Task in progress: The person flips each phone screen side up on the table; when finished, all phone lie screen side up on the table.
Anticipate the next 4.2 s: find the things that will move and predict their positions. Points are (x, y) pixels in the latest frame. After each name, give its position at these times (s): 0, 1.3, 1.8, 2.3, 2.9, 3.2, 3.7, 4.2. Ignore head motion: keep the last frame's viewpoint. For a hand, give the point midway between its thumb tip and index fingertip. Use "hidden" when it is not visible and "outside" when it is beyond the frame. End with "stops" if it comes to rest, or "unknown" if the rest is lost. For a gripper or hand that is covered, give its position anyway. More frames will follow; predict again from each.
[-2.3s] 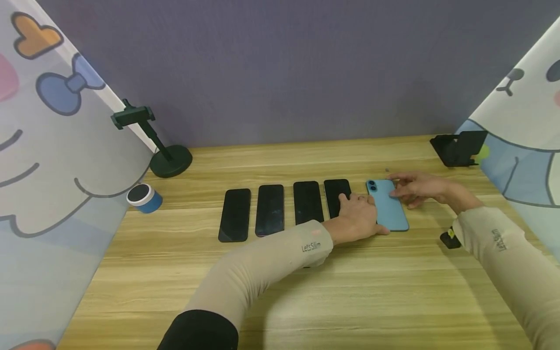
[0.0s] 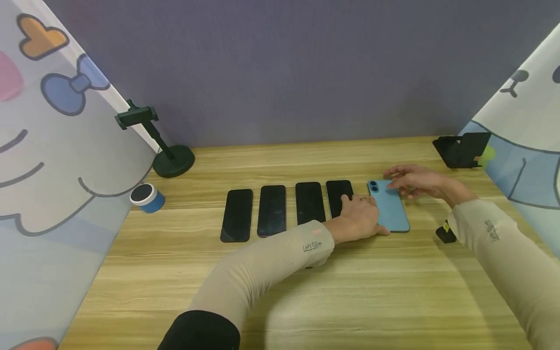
light blue smartphone: (389, 205) (389, 201) (388, 200) (387, 200) (385, 198) (384, 197) (384, 191) (380, 188)
left hand: (388, 218) (391, 213) (414, 215) (411, 212) (405, 210) (401, 208) (389, 197) (379, 184)
right hand: (390, 180) (390, 179) (390, 180) (391, 179) (392, 173) (392, 172) (394, 166) (398, 175)

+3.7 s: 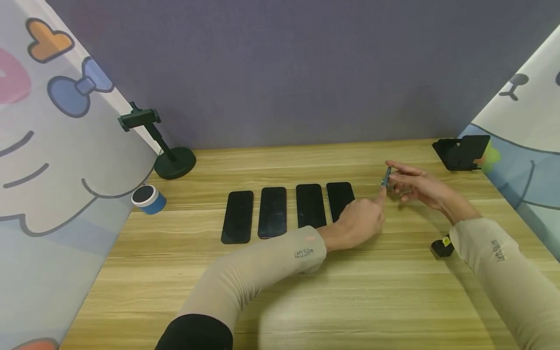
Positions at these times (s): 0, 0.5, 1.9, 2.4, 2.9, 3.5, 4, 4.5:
light blue smartphone: (384, 193) (380, 190) (382, 200) (382, 201) (380, 202) stops
left hand: (388, 199) (379, 185) (381, 205) (380, 207) (378, 208) (376, 211) (375, 218) (375, 218)
right hand: (394, 168) (398, 177) (391, 184) (388, 186) stops

